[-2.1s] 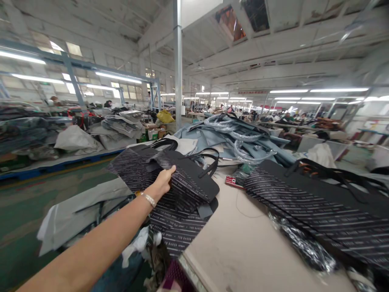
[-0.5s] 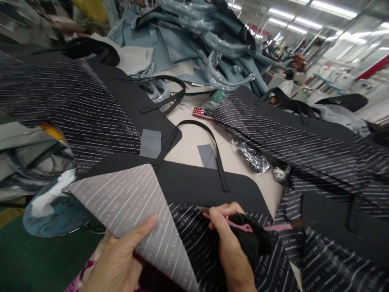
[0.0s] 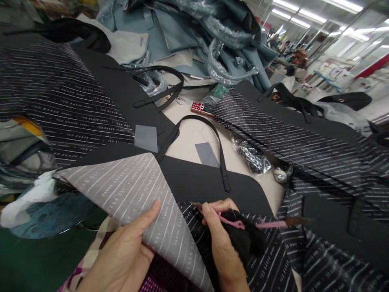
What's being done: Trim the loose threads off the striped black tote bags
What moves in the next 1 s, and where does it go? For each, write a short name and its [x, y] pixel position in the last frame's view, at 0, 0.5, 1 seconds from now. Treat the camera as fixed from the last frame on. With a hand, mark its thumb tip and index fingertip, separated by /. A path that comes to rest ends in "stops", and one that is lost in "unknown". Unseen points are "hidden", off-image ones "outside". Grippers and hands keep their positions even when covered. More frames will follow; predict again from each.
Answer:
thread snips with pink strap and black cloth: [237, 225] [235, 224] [226, 230]
left hand: [160, 204]/[156, 192] [161, 204]/[157, 196] [164, 208]/[162, 199]

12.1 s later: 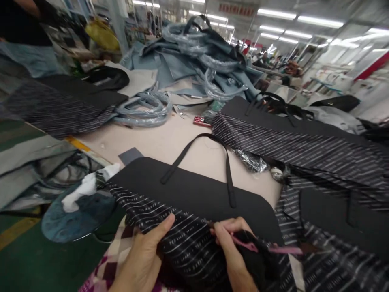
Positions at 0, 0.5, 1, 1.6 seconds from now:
striped black tote bag panel: [191, 221] [188, 223] [183, 220] [181, 221]
thread snips with pink strap and black cloth: [249, 247] [238, 245] [231, 240] [226, 239]
left hand: [174, 216]/[167, 207] [172, 221]/[168, 215] [173, 224]/[166, 213] [171, 225]/[168, 215]
right hand: [220, 220]/[222, 241] [206, 222]/[209, 242] [202, 215]/[205, 232] [197, 216]/[200, 235]

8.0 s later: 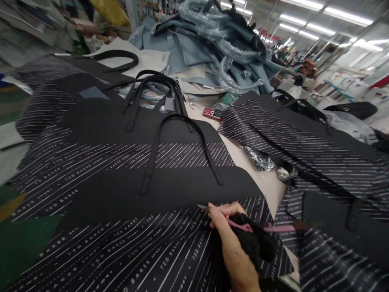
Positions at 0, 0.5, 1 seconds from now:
thread snips with pink strap and black cloth: [245, 228] [242, 231] [232, 231]
right hand: [213, 206]/[214, 222] [212, 207]/[211, 224] [203, 208]/[202, 224]

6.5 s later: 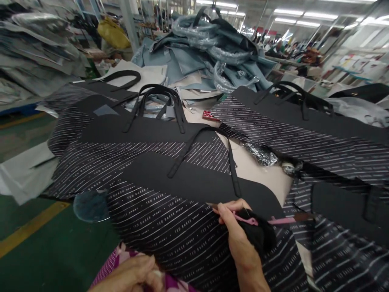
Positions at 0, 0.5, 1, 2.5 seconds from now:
striped black tote bag panel: [194, 207] [197, 206] [187, 210] [185, 212]
right hand: [222, 203]/[224, 219] [215, 203]/[217, 218] [215, 207]/[217, 223] [219, 209]/[222, 223]

